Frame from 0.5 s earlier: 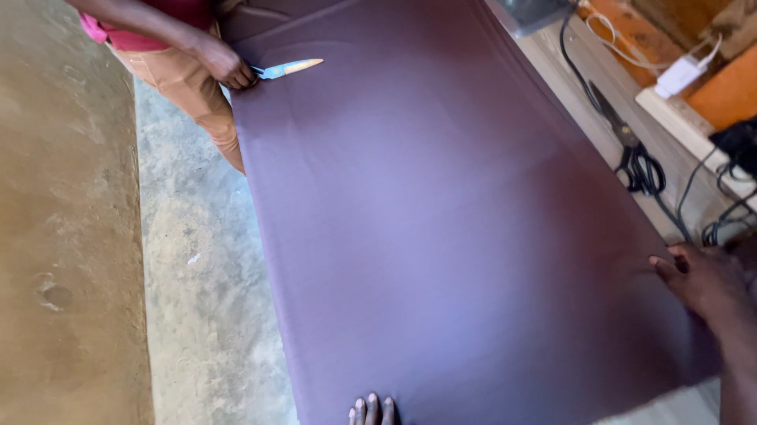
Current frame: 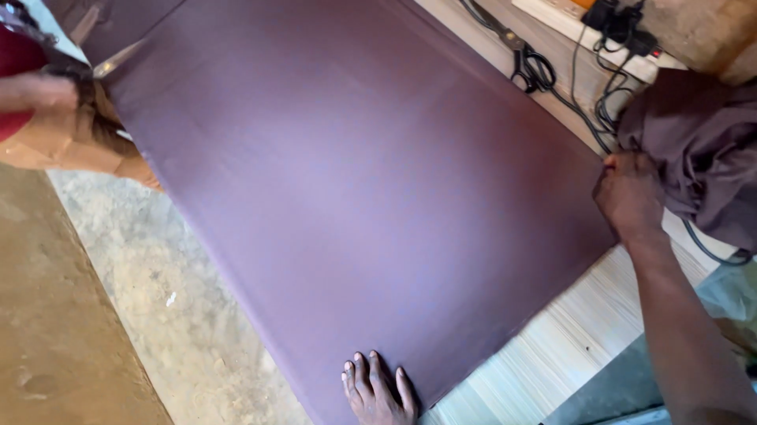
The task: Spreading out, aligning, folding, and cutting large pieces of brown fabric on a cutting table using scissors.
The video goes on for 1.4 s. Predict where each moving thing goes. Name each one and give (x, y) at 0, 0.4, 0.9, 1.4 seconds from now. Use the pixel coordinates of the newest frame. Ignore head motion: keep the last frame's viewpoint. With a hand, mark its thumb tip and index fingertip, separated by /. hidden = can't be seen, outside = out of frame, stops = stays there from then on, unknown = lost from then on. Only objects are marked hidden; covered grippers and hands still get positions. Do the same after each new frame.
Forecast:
large flat sheet of brown fabric: (361, 183) (365, 189) (378, 195) (367, 173)
left hand: (399, 370)/(371, 354) (399, 370)/(372, 355) (401, 366)/(378, 353) (536, 216)/(532, 202)
right hand: (612, 176)/(609, 164) (632, 200)/(636, 164) (569, 185)/(577, 165) (487, 109)/(486, 94)

